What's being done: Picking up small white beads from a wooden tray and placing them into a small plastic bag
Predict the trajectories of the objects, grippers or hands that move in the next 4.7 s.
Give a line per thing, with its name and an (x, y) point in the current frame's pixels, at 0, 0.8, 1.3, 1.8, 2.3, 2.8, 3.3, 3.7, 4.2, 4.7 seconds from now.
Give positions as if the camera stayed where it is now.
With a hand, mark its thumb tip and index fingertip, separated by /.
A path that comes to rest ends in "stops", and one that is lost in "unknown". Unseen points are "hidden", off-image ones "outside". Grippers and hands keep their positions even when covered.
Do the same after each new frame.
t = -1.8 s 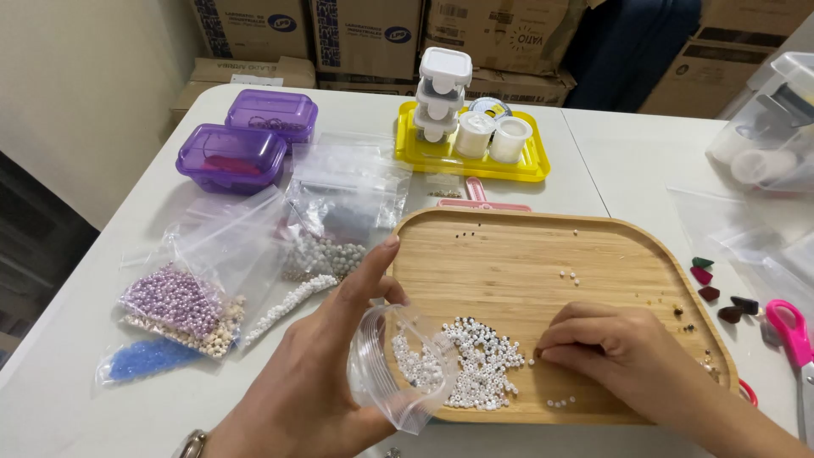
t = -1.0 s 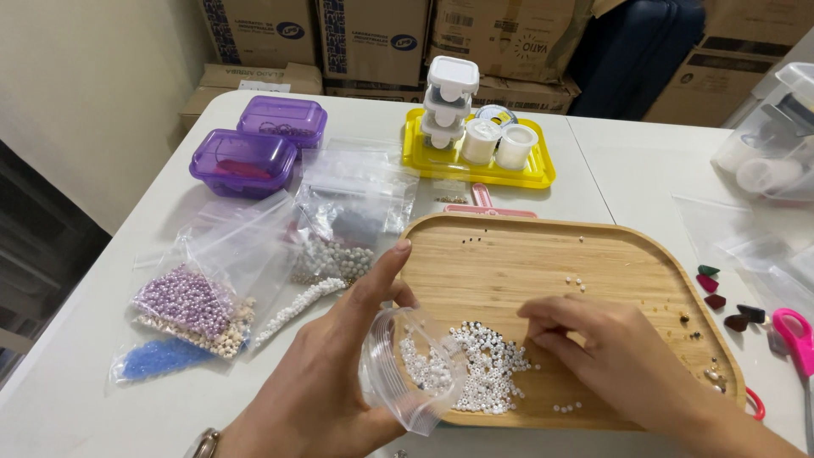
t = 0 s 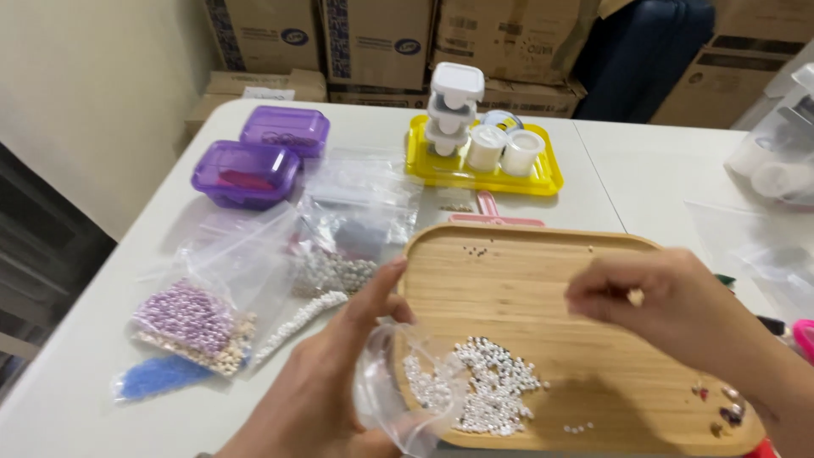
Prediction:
small clear plastic zip bag: (407, 385) (435, 398) (438, 400) (437, 396) (439, 404) (437, 411) (441, 411) (431, 397) (401, 369) (402, 370)
left hand: (434, 431)/(397, 262) (442, 454)/(427, 286) outside/(430, 284) (459, 457)/(426, 282) outside/(433, 284) (449, 455)/(432, 283) (453, 452)/(434, 284) (453, 449)/(412, 271) (433, 407)/(377, 249) (431, 411)/(380, 249)
right hand: (573, 310)/(575, 310) (546, 373)/(545, 377) (546, 371)/(541, 371) (541, 387)/(536, 390) (541, 390)/(543, 395) (534, 411)/(523, 417) (527, 409)/(529, 414) (527, 370)/(520, 363) (565, 392)/(546, 389) (525, 316)/(508, 306)

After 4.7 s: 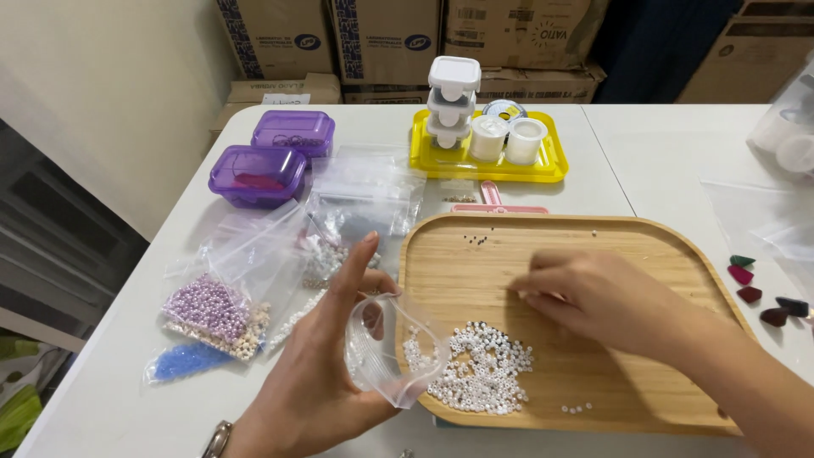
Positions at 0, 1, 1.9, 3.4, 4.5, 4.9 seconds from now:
small pearly white bead: hidden hidden hidden (554, 327) (552, 261) (552, 261)
right hand: (524, 300)/(508, 291) (549, 368)/(530, 366) (534, 369)/(529, 374) (563, 331)/(554, 332) (611, 355)/(622, 365) (582, 353)/(570, 355)

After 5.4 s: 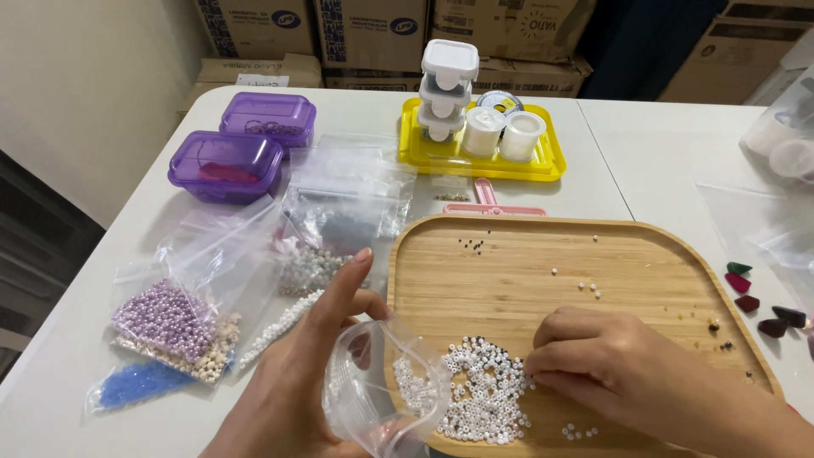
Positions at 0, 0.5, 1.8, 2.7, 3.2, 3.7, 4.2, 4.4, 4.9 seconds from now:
right hand: (533, 375)/(526, 373) (545, 367)/(546, 374) (542, 394)/(531, 392) (538, 402)/(535, 393) (537, 402)/(533, 405) (575, 405)/(548, 417) (602, 392)/(566, 383) (585, 387)/(547, 377) (570, 403)/(537, 390)

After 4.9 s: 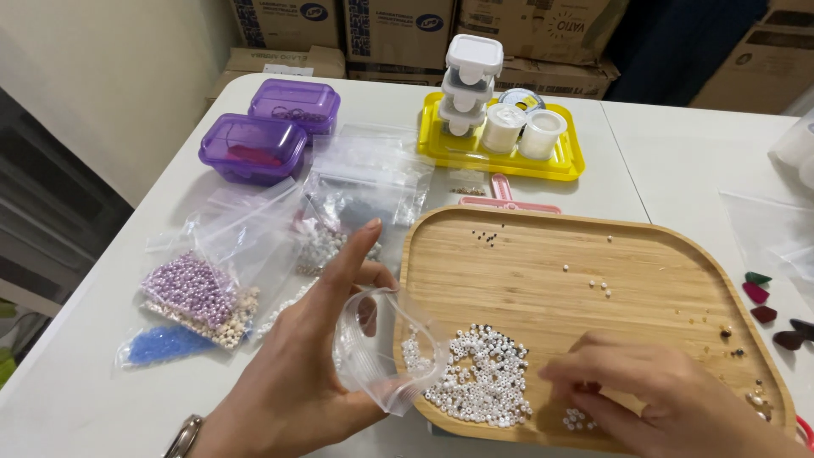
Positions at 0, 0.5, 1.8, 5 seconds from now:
small clear plastic zip bag: (388, 349) (401, 362) (431, 359) (431, 333)
left hand: (420, 391)/(372, 225) (427, 410)/(389, 233) (453, 443)/(436, 233) (423, 384)/(440, 220)
right hand: (573, 391)/(540, 376) (530, 389)/(506, 346) (524, 349)/(513, 276) unknown

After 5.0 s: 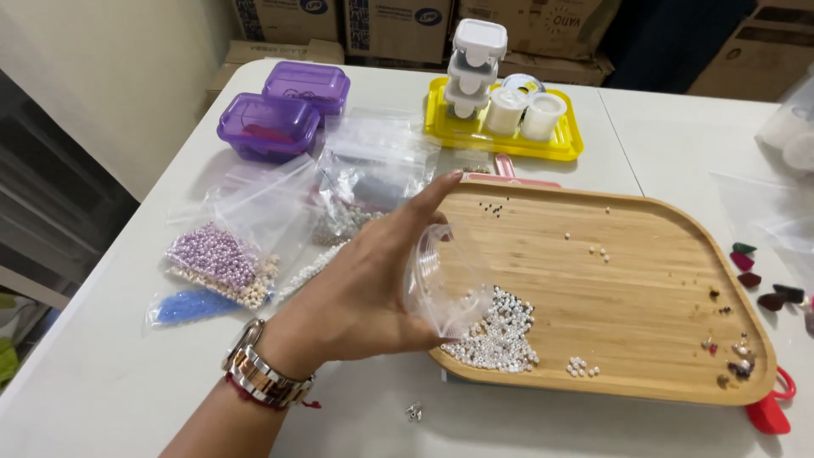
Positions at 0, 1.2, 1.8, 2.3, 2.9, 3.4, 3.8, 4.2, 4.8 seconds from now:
small clear plastic zip bag: (448, 280) (458, 312) (454, 302) (457, 305) (454, 307) (453, 310) (460, 319) (451, 314) (453, 308)
left hand: (439, 330)/(456, 174) (456, 379)/(476, 195) (467, 354)/(476, 186) (466, 353)/(479, 191) (465, 352)/(480, 194) (462, 361)/(483, 197) (466, 369)/(489, 200) (459, 361)/(478, 196) (460, 358)/(479, 198)

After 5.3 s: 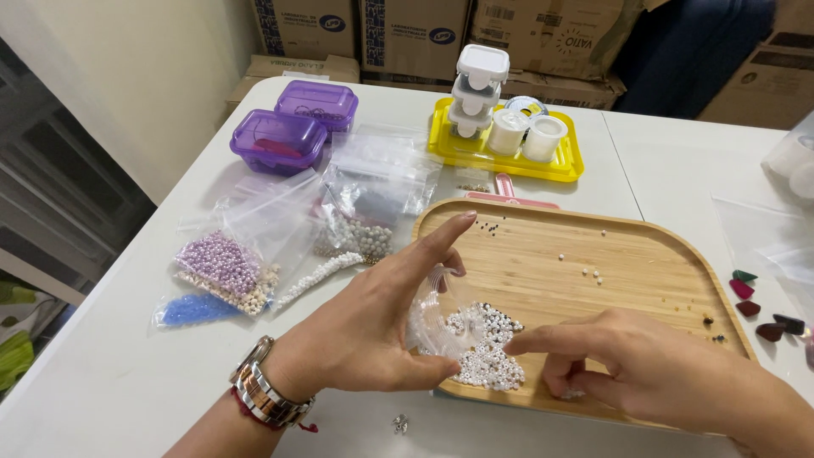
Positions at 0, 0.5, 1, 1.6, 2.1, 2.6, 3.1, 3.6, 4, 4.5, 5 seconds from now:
right hand: (563, 380)/(507, 358) (517, 355)/(483, 319) (522, 340)/(500, 256) (526, 381)/(494, 303) (563, 364)/(544, 282) (534, 384)/(511, 308) (531, 386)/(508, 309) (533, 385)/(508, 313) (555, 390)/(516, 326) (524, 388)/(499, 325) (564, 387)/(516, 333)

